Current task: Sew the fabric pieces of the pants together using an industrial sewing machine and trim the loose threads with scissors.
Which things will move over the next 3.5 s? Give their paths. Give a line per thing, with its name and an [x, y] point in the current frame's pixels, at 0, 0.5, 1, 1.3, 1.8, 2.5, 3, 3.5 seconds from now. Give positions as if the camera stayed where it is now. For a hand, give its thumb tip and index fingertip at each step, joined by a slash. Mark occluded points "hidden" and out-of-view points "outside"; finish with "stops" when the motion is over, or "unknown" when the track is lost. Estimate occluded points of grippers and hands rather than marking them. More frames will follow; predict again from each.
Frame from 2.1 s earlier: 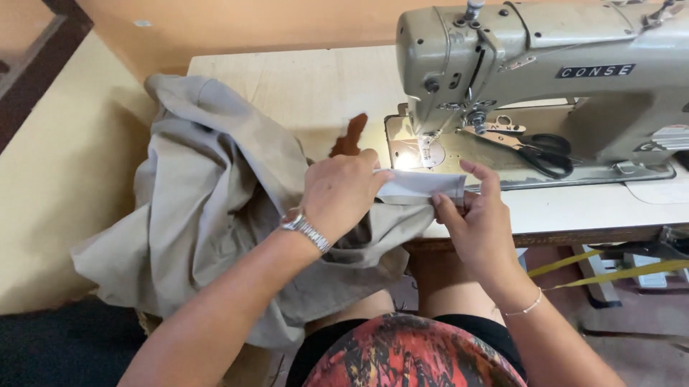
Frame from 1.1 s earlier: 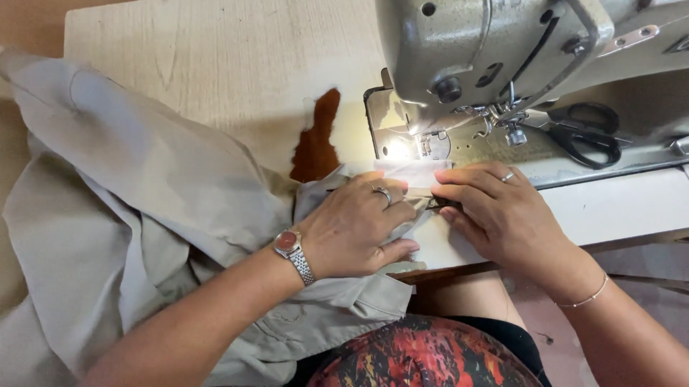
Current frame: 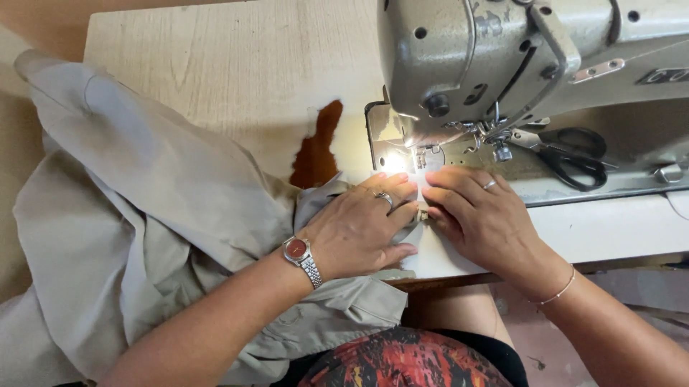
khaki-grey pants: [172, 226] [163, 239] [165, 235] [165, 236] [172, 234] [173, 232] [176, 232] [180, 235]
left hand: [423, 250]/[417, 202] [420, 240]/[408, 188] [413, 237]/[400, 193] [417, 237]/[399, 196] [420, 230]/[406, 202] [424, 232]/[416, 190] [427, 229]/[418, 189] [427, 226]/[419, 196]
right hand: [427, 205]/[426, 192] [426, 190]/[420, 178] [433, 189]/[425, 179] [429, 190]/[421, 177] [432, 191]/[426, 187] [431, 196]/[428, 193] [432, 194]/[430, 194] [435, 190]/[433, 189]

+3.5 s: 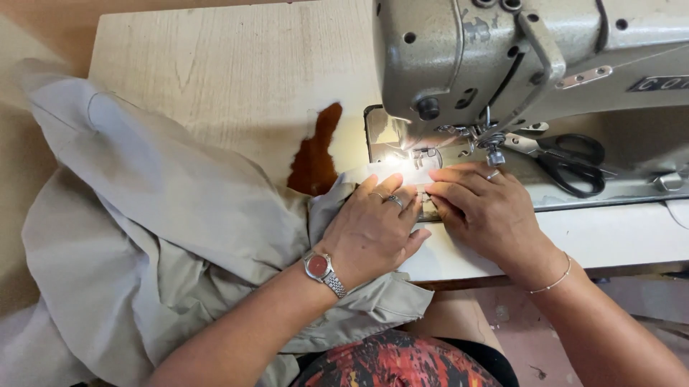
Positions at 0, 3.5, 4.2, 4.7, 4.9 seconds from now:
left hand: [426, 229]/[419, 198] [428, 229]/[426, 195] [426, 221]/[424, 190] [420, 191]/[409, 180] [424, 180]/[408, 176]

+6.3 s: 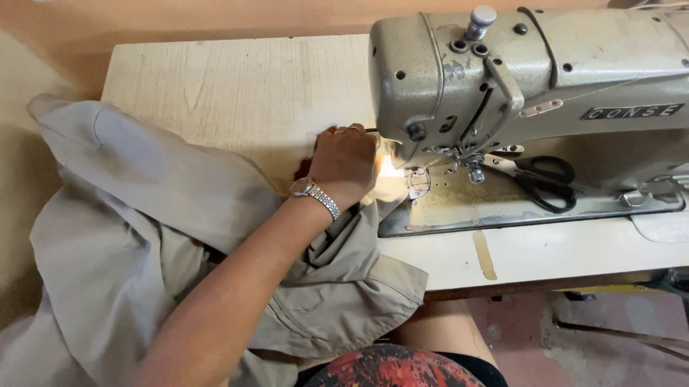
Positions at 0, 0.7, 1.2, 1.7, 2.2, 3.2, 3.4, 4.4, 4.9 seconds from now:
khaki-grey pants: [199, 242] [207, 239] [202, 244] [214, 232] [217, 236] [213, 238] [212, 237] [222, 328] [222, 330]
large black-handled scissors: [525, 176] [525, 176] [525, 176] [525, 176] [525, 176] hidden hidden [543, 180] [562, 213]
small metal thread snips: [506, 151] [506, 151] [518, 153] hidden hidden [368, 121] [399, 100] hidden hidden
left hand: [371, 162]/[369, 157] [381, 164]/[377, 151] [320, 110]/[314, 117] [329, 87]/[318, 89] [333, 119]/[323, 96] [327, 116]/[318, 98] [337, 111]/[318, 96] [360, 272]/[344, 309] [390, 295]/[354, 325]

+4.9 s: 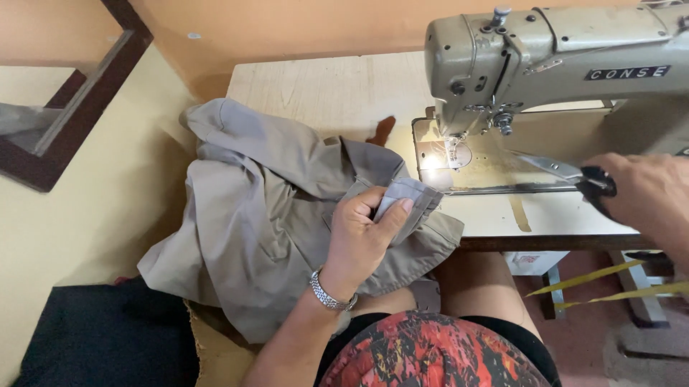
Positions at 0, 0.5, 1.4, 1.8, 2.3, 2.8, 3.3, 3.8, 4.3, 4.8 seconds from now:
khaki-grey pants: [285, 215] [295, 220] [296, 219] [296, 219] [290, 218] [291, 215] [287, 217] [291, 218] [285, 229] [274, 224]
large black-handled scissors: [576, 176] [505, 259] [507, 258] [505, 254] [511, 240] [511, 277] [494, 279] [488, 267] [517, 306] [528, 224]
left hand: [408, 203]/[380, 228] [439, 212]/[437, 218] [444, 215]/[445, 222] [448, 221]/[441, 232] [451, 213]/[421, 231] [442, 198]/[442, 199] [430, 191]/[430, 198] [422, 191]/[423, 199] [496, 264]/[511, 256] [469, 220]/[442, 228]
right hand: [587, 194]/[585, 168] [495, 299]/[491, 238] [493, 299]/[493, 244] [489, 296]/[493, 241] [491, 276]/[501, 234] [519, 313]/[482, 289] [503, 308]/[461, 297] [489, 291]/[453, 282] [510, 318]/[484, 273] [551, 182]/[520, 222]

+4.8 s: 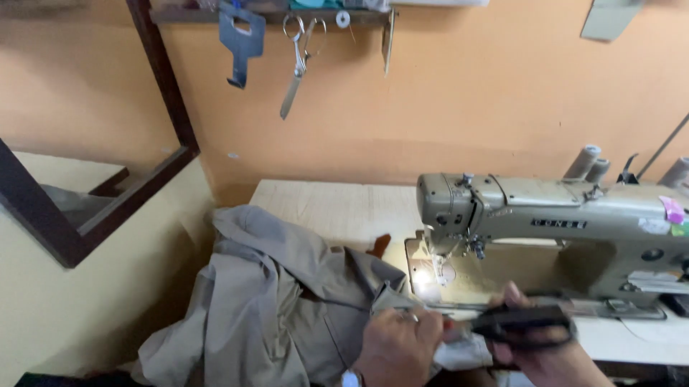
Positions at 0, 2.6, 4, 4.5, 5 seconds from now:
khaki-grey pants: [291, 312] [275, 274] [281, 299] [279, 306] [274, 307]
left hand: [452, 321]/[430, 328] [334, 285]/[332, 270] [405, 322]/[411, 308] [396, 308]/[401, 301] [393, 348]/[392, 337]

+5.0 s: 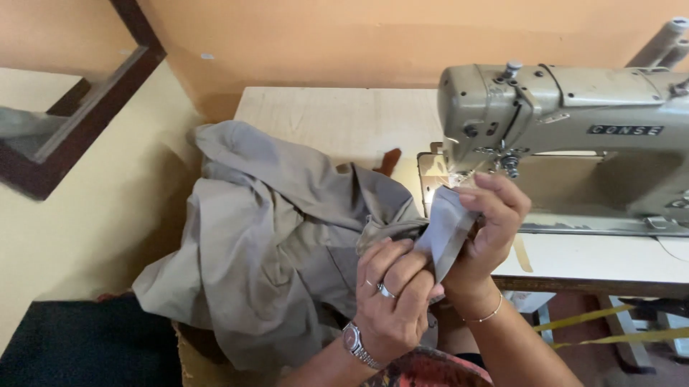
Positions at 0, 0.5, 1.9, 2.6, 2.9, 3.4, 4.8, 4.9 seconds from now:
khaki-grey pants: [296, 242] [291, 230] [292, 238] [288, 239] [297, 236] [309, 243] [308, 232] [310, 234]
left hand: [437, 286]/[432, 272] [373, 239]/[371, 265] [398, 242]/[399, 231] [420, 240]/[414, 228] [366, 212]/[381, 197] [376, 176]/[372, 205] [495, 273]/[462, 259] [488, 281]/[467, 261]
right hand: [459, 197]/[470, 205] [425, 245]/[421, 243] [421, 237]/[418, 219] [420, 240]/[422, 240] [490, 206]/[485, 215] [541, 225]/[530, 201] [483, 283]/[488, 262] [488, 278]/[494, 267]

